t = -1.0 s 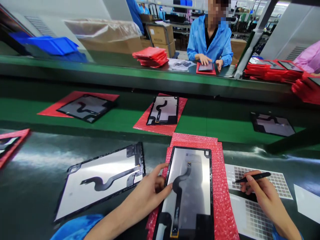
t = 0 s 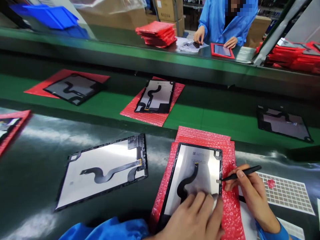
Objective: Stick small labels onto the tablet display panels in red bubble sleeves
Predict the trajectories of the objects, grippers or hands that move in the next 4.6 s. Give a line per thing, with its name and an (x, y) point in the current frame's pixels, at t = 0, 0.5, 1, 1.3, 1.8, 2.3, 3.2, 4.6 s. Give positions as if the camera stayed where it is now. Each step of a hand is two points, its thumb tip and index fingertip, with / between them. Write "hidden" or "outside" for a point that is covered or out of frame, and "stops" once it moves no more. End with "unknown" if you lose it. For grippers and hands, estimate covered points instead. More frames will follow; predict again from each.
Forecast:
black tweezers: (242, 173) (242, 175) (242, 174) (241, 173) (301, 238) outside (292, 233) (201, 155)
small gray label: hidden hidden hidden hidden hidden hidden (261, 239) (182, 167)
right hand: (238, 170)/(233, 176) (238, 173)/(232, 177) (237, 172)/(232, 177) (237, 171)/(233, 175) (293, 233)/(284, 228) outside (292, 227)/(278, 231) (194, 154)/(196, 157)

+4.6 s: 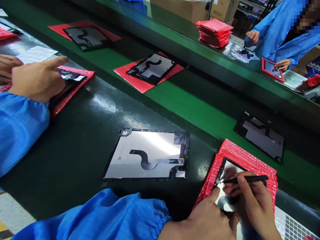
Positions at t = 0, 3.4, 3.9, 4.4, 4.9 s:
black tweezers: (245, 179) hidden outside outside outside
tablet display panel: (260, 136) hidden (231, 211) (235, 217) (237, 208)

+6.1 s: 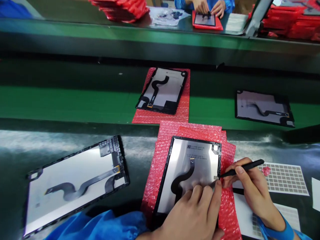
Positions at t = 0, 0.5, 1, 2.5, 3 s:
black tweezers: (242, 169) (260, 170) hidden hidden (192, 160)
left hand: (220, 226)/(219, 183) (215, 226)/(217, 181) (216, 216)/(216, 176) (170, 210)/(169, 184) (166, 207)/(166, 178)
right hand: (237, 167)/(230, 173) (257, 167)/(250, 170) unknown

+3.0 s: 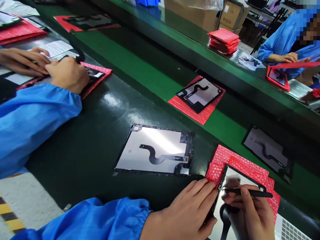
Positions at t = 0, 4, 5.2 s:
black tweezers: (248, 192) outside (312, 234)
tablet display panel: (268, 152) (219, 195) (222, 198)
left hand: (216, 220)/(217, 193) (257, 165)/(246, 155) outside
right hand: (241, 188)/(238, 190) outside (312, 230)/(294, 224)

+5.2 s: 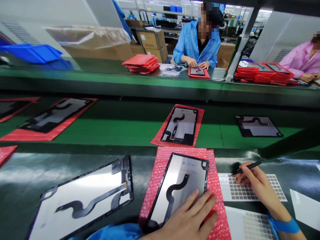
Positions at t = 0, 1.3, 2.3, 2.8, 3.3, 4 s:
black tweezers: (247, 168) (224, 183) (274, 226) (269, 218) (270, 209) (187, 172)
small gray label: hidden hidden hidden hidden (248, 216) (169, 181)
left hand: (210, 224)/(214, 215) (200, 220)/(204, 195) (197, 217)/(205, 191) (181, 220)/(193, 202) (176, 231)/(185, 199) (188, 215)/(190, 198)
right hand: (243, 166)/(241, 169) (218, 181)/(216, 185) (267, 222)/(262, 224) (262, 217)/(259, 217) (267, 204)/(263, 211) (180, 171)/(182, 178)

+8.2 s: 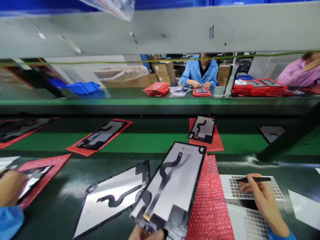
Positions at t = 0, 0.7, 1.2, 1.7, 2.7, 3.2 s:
black tweezers: (253, 179) (247, 175) (246, 172) (224, 181) (232, 179) (276, 224)
tablet display panel: (170, 189) (187, 207) (188, 198) (187, 195) stops
right hand: (249, 176)/(247, 177) (241, 174)/(242, 175) (242, 171)/(244, 173) (219, 178)/(221, 182) (228, 177)/(228, 180) (269, 219)/(268, 222)

